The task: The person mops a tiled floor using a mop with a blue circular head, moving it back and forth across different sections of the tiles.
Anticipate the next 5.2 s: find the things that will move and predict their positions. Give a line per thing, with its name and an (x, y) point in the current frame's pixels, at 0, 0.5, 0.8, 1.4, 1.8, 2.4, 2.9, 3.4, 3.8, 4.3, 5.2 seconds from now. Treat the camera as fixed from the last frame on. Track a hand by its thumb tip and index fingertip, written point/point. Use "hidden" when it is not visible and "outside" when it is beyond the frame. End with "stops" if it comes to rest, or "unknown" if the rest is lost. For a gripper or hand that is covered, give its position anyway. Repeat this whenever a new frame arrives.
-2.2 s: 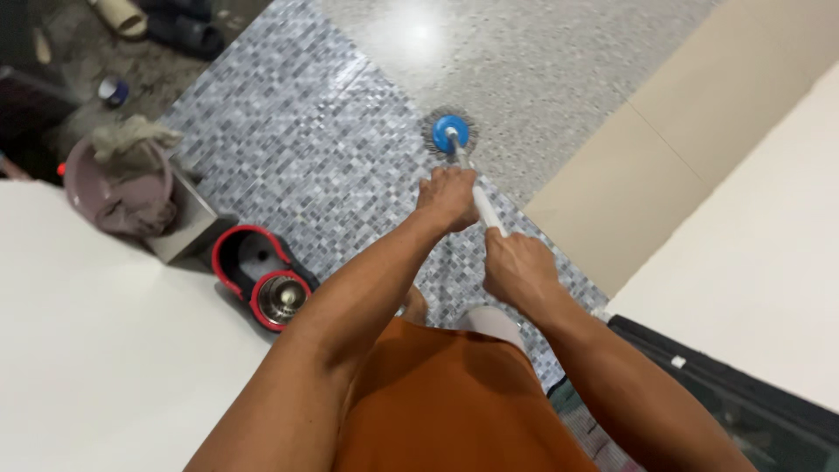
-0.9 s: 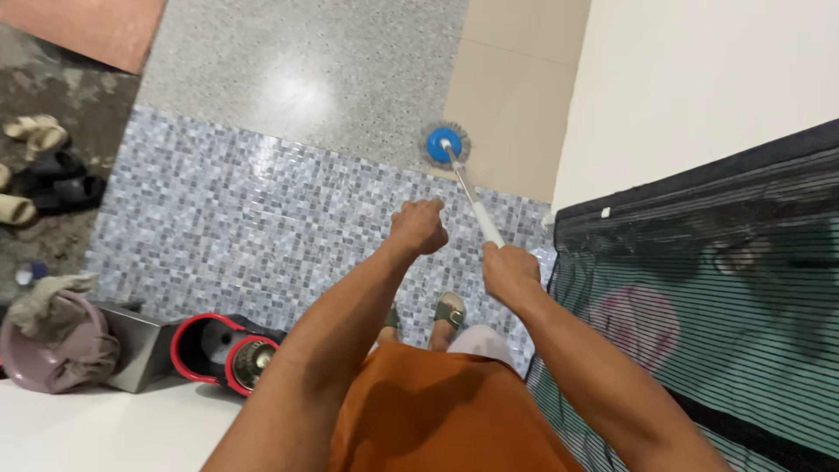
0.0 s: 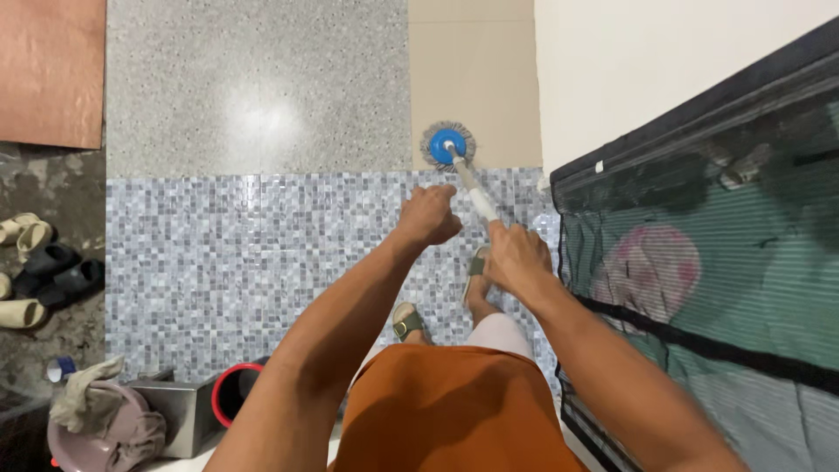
mop with blue round head: (464, 173) (512, 102) (522, 98) (533, 71) (503, 61) (450, 92) (421, 142) (420, 132) (416, 56) (436, 19) outside
left hand: (445, 220)/(450, 200) (487, 162)/(488, 141) (510, 142)/(511, 124) (522, 146)/(520, 124) (484, 166)/(485, 144) (459, 177)/(461, 162) (422, 183)/(418, 160) (417, 155)/(411, 135) (420, 111)/(415, 95) (413, 49)/(406, 39) outside
right hand: (494, 253)/(498, 237) (550, 190)/(549, 176) (566, 179)/(561, 163) (563, 164)/(568, 147) (519, 149)/(525, 135) (494, 163)/(499, 149) (480, 197)/(478, 187) (464, 190)/(476, 176) (475, 96)/(471, 89) (500, 66)/(494, 64) outside

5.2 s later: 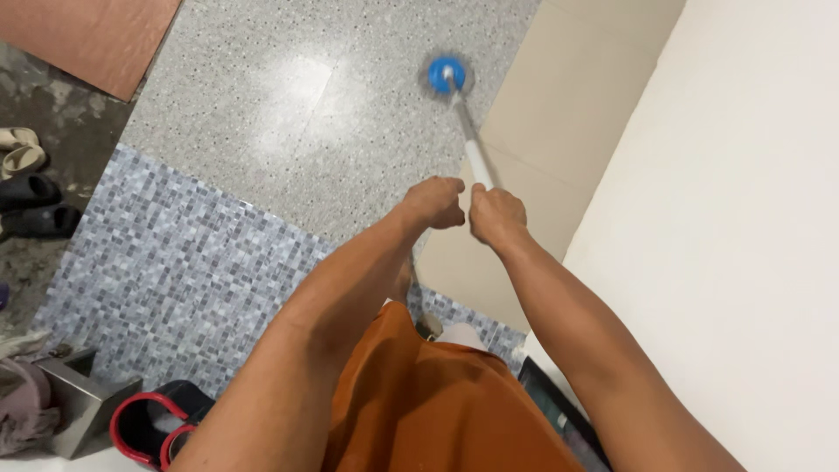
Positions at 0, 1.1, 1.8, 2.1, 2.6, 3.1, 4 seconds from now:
mop with blue round head: (464, 121) (462, 8) outside outside (310, 18) (315, 172) (160, 433)
left hand: (458, 214)/(455, 198) (475, 68)/(467, 55) (426, 43)/(420, 36) (377, 25)/(377, 15) (355, 71)/(334, 25) (325, 78)/(311, 86) (128, 386)/(130, 388)
right hand: (483, 212)/(484, 202) (526, 60)/(533, 67) (482, 24)/(484, 32) outside/(408, 7) (394, 39)/(392, 44) (297, 65)/(278, 55) outside

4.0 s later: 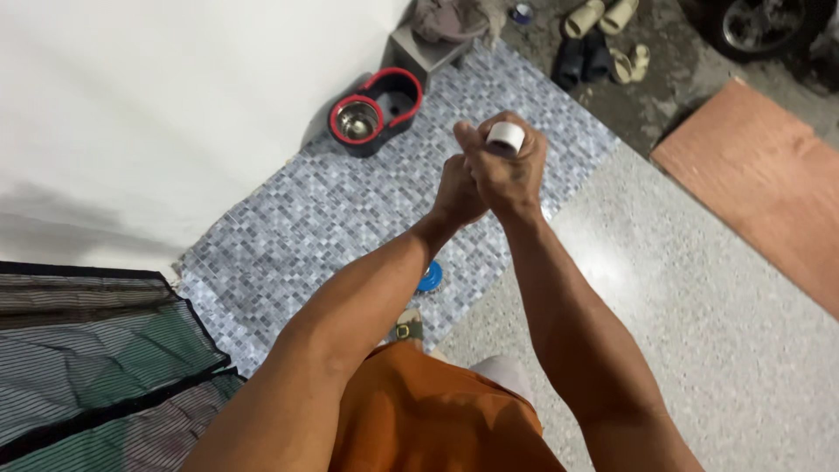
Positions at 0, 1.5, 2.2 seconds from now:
mop with blue round head: (469, 197) outside outside
left hand: (501, 171)/(495, 167) outside outside
right hand: (462, 126)/(478, 146) outside outside

